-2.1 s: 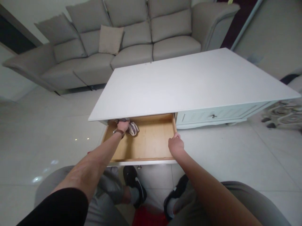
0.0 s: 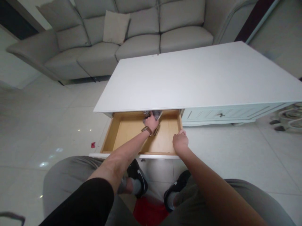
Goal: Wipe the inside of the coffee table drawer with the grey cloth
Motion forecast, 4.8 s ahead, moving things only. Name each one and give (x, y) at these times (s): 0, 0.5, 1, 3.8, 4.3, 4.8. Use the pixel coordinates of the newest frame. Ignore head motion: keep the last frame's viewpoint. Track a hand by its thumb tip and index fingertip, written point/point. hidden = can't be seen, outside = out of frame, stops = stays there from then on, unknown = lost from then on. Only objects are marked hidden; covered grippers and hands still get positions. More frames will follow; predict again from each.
grey patterned cloth: (153, 119) (168, 123) hidden hidden (117, 122) (116, 123)
left hand: (157, 121)/(151, 111) (165, 126)/(172, 117) unknown

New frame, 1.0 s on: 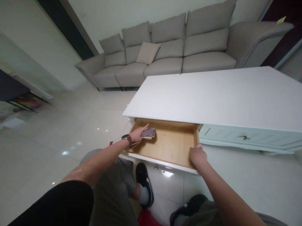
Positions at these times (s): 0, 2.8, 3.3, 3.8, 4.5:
grey patterned cloth: hidden hidden (137, 126) (136, 127) (131, 138)

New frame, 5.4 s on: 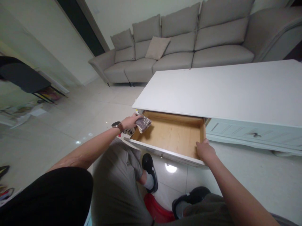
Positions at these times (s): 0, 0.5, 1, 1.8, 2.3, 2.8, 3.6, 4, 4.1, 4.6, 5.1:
grey patterned cloth: (138, 125) (158, 125) (173, 133) (173, 133) (173, 133) (173, 133) (173, 128) (180, 120) (189, 120) (202, 134) (207, 130)
left hand: (137, 124)/(143, 118) (156, 124)/(161, 119) (161, 141)/(164, 133) (160, 145)/(162, 142) (162, 154)/(166, 154) unknown
right hand: (202, 146)/(199, 146) (201, 146)/(199, 146) (201, 146)/(199, 146) (201, 147)/(200, 146) (196, 151)/(197, 152) (183, 145)/(187, 141) (170, 133)/(169, 125) (179, 126)/(178, 118) (190, 126)/(187, 117) (200, 142)/(196, 134) (196, 131)/(195, 132)

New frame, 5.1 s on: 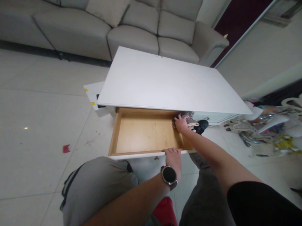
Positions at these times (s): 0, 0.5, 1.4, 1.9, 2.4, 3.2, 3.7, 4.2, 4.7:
grey patterned cloth: (185, 121) (185, 133) (187, 137) (187, 144) (154, 147) (128, 138) (146, 134) (130, 136) (147, 137)
left hand: (176, 154)/(175, 152) (177, 155)/(176, 152) (177, 155)/(177, 151) (185, 168)/(190, 161) (186, 169)/(193, 164) (183, 171)/(186, 165) (183, 167)/(184, 163) stops
right hand: (177, 123)/(175, 123) (182, 137)/(181, 134) (188, 143)/(184, 141) (184, 148)/(185, 147) (148, 151)/(150, 150) (135, 146)/(126, 148) (146, 143)/(140, 138) (136, 143)/(126, 144) (155, 143)/(149, 149)

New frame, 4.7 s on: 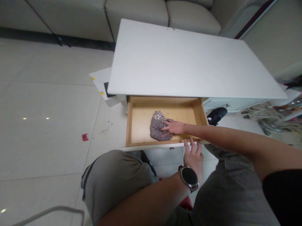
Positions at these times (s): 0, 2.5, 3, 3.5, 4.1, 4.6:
grey patterned cloth: (160, 126) (149, 120) (146, 117) (161, 110) (155, 123) (158, 110)
right hand: (169, 133)/(163, 138) (155, 131)/(148, 120) (140, 135)/(137, 118) (159, 119)/(158, 110) (161, 128)/(151, 123) (157, 116)/(150, 108)

